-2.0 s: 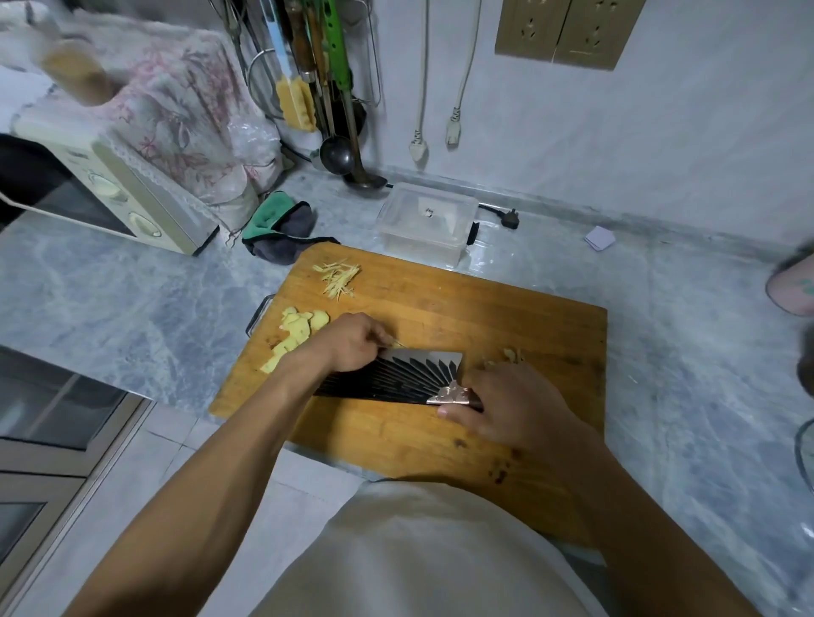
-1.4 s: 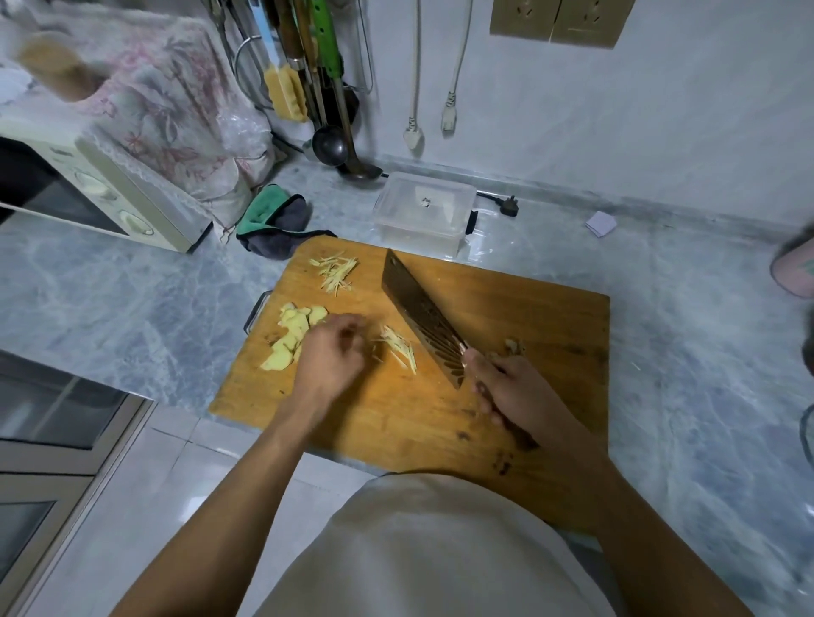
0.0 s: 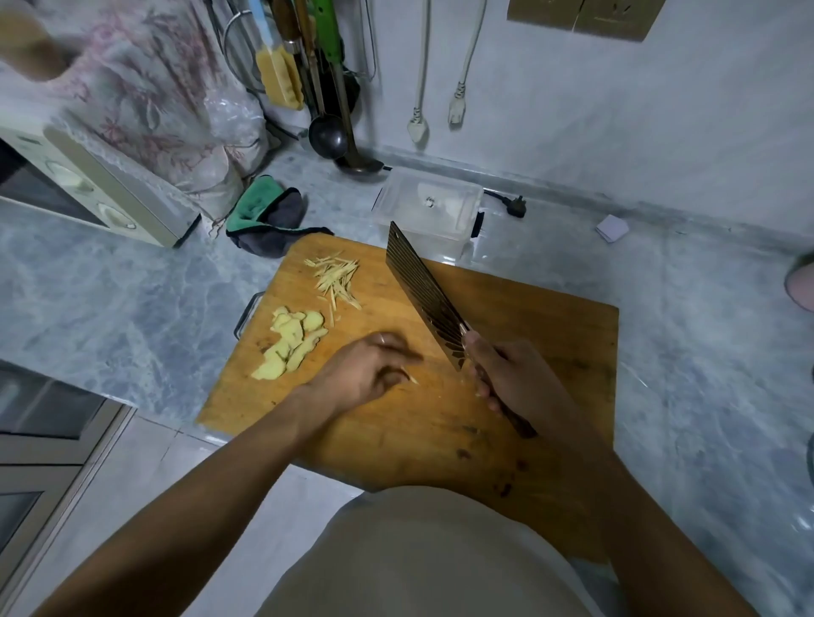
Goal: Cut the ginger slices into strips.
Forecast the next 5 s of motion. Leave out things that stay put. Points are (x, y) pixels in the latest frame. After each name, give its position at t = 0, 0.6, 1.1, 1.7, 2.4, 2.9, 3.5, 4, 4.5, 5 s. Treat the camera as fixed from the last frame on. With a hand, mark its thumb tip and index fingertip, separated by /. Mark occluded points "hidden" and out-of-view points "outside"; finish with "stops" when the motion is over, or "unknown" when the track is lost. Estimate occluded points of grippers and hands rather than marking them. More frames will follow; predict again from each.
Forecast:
cleaver with striped dark blade: (429, 296) (405, 304) (392, 289) (386, 296) (356, 314) (357, 315) (354, 322) (368, 321) (372, 331) (397, 337)
single thin ginger strip: (410, 377) (368, 363) (371, 343) hidden hidden hidden hidden hidden hidden hidden
long ginger slice: (305, 350) (305, 350) (305, 350) (305, 350) (305, 350) (305, 350) (305, 350) (310, 352) (346, 363) (373, 374)
left hand: (404, 377)/(419, 361) (348, 376)/(357, 350) (354, 339)/(364, 343) (312, 335)/(310, 327) (294, 381)/(278, 356) (300, 339)/(295, 321) (299, 340)/(295, 314) (305, 362)/(296, 349) (341, 382)/(336, 378) (296, 384)/(283, 360)
right hand: (467, 330)/(473, 384) (444, 341)/(448, 390) (433, 324)/(438, 375) (423, 331)/(431, 380) (401, 345)/(416, 393) (401, 345)/(418, 391) (393, 352)/(407, 396) (409, 357)/(421, 401) (416, 368)/(432, 409) (438, 374)/(446, 419)

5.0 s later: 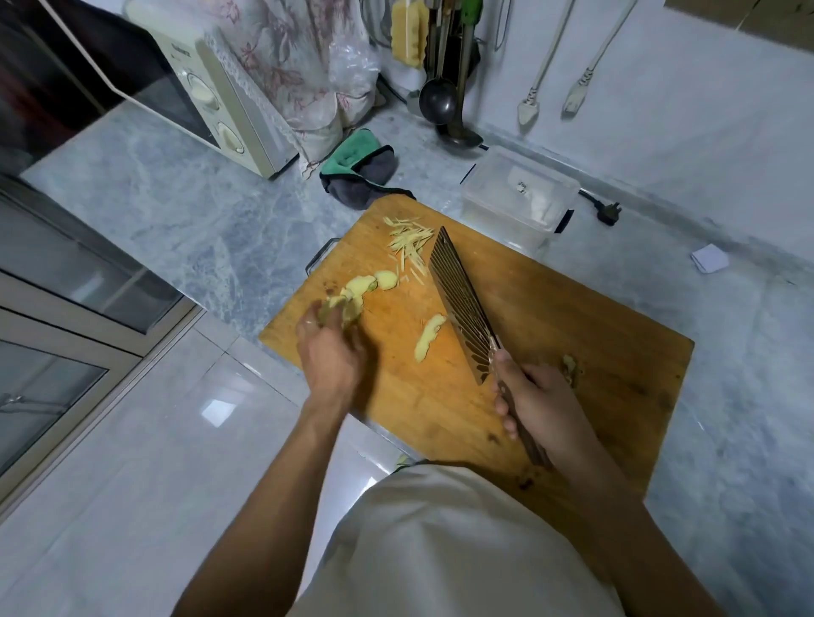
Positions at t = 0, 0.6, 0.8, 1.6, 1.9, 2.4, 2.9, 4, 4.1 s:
cleaver with striped dark blade: (463, 305) (427, 285) (419, 276) (423, 271) (434, 272) (463, 295) (481, 318) (440, 358) (438, 356)
thin ginger slice: (333, 305) (311, 306) (317, 313) hidden hidden (401, 318) (427, 336) (418, 361) (418, 361)
left hand: (352, 328)/(345, 303) (314, 310)/(318, 306) (322, 318)/(320, 315) (345, 295)/(345, 287) (347, 291)/(344, 293) (393, 320)/(402, 313) (420, 337)/(419, 330) (415, 362)/(418, 366) (415, 363)/(418, 373)
right hand: (494, 351)/(490, 396) (452, 332)/(445, 375) (441, 324)/(434, 367) (440, 324)/(432, 371) (452, 323)/(444, 372) (484, 345)/(472, 395) (502, 369)/(488, 413) (490, 397)/(512, 439) (488, 397)/(506, 435)

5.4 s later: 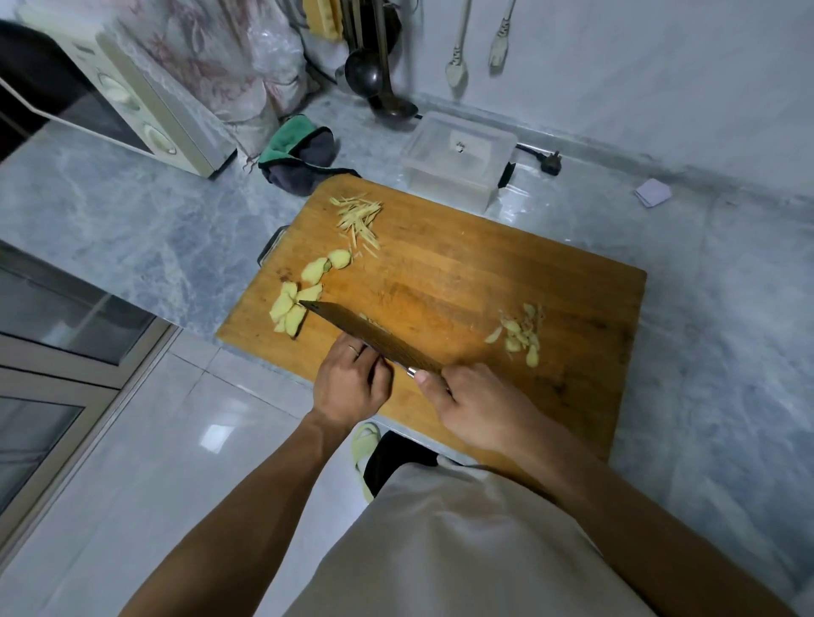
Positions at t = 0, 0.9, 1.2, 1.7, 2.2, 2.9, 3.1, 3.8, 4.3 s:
right hand: (417, 368)/(451, 405) (411, 365)/(438, 402) (413, 367)/(443, 400) (410, 367)/(434, 396) (402, 370)/(426, 389) (409, 368)/(432, 393) (400, 367)/(421, 381) (403, 369)/(427, 396) (400, 372)/(428, 398)

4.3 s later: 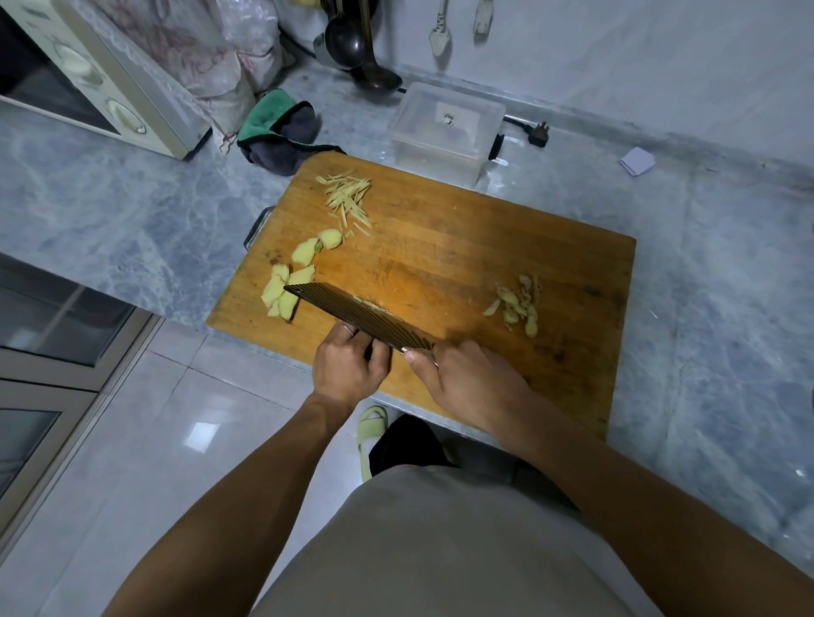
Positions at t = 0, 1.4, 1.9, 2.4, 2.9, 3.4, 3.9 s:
cleaver with striped dark blade: (357, 315) (354, 316) (350, 310) (348, 310) (349, 315) (344, 311) (375, 321)
left hand: (377, 335)/(373, 345) (375, 336)/(370, 349) (374, 335)/(376, 337) (375, 335)/(375, 344) (376, 338)/(377, 343) (373, 338)/(374, 349) (375, 337)/(381, 331)
right hand: (407, 346)/(434, 371) (402, 343)/(430, 359) (403, 338)/(430, 362) (399, 338)/(426, 355) (401, 339)/(434, 367) (394, 340)/(421, 356) (430, 348)/(467, 381)

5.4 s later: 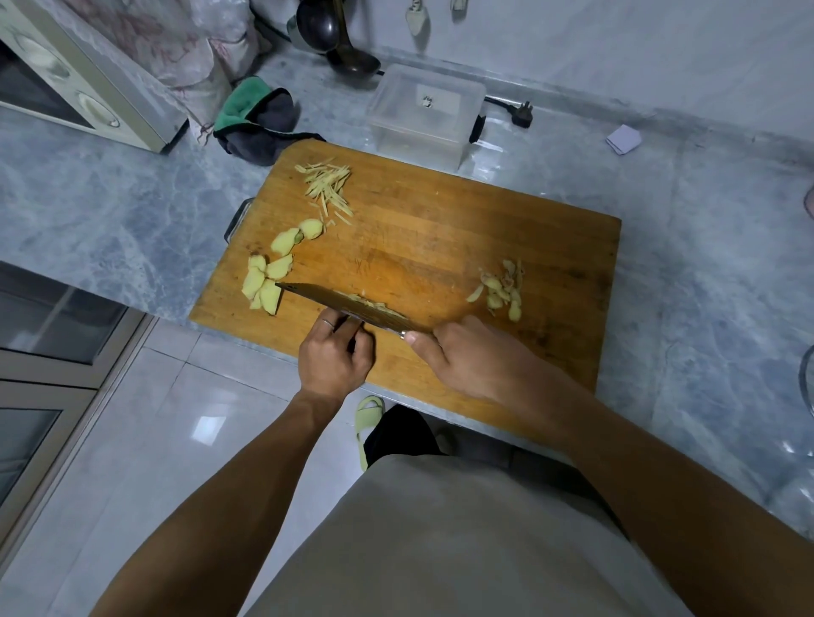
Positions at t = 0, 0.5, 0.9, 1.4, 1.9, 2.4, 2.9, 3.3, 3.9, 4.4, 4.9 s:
cleaver with striped dark blade: (350, 308) (342, 305) (345, 307) (335, 305) (339, 304) (336, 306) (338, 305) (332, 305) (336, 307) (341, 305) (330, 305)
left hand: (356, 327)/(365, 321) (354, 328)/(363, 324) (355, 328)/(366, 323) (354, 328)/(359, 330) (356, 328)/(363, 323) (355, 328)/(362, 327) (355, 329)/(364, 321) (354, 329)/(361, 329) (350, 330)/(356, 334) stops
right hand: (405, 330)/(446, 366) (400, 333)/(436, 363) (404, 333)/(445, 368) (391, 333)/(422, 360) (398, 327)/(441, 364) (392, 334)/(422, 356) (396, 328)/(440, 362) (388, 331)/(418, 353) (395, 330)/(438, 362) (398, 328)/(442, 362) (389, 331)/(422, 354)

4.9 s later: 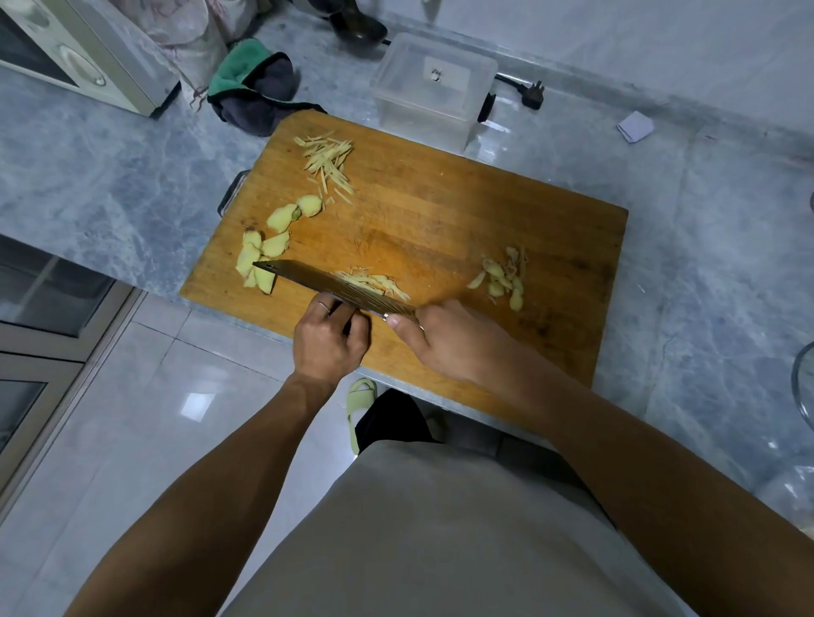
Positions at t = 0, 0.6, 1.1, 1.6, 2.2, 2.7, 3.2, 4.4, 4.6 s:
cleaver with striped dark blade: (329, 286) (331, 287) (329, 287) (331, 286) (349, 267) (344, 275) (344, 277) (342, 272) (352, 281)
left hand: (349, 312)/(353, 317) (349, 312)/(350, 318) (348, 313)/(352, 320) (350, 312)/(358, 306) (352, 318)/(354, 300) (366, 321)/(362, 299) stops
right hand: (390, 315)/(422, 340) (393, 314)/(433, 344) (390, 317)/(413, 333) (392, 305)/(434, 341) (413, 281)/(459, 328) (412, 290)/(456, 335) (408, 295)/(452, 336) (397, 292)/(439, 337) (410, 303)/(446, 347)

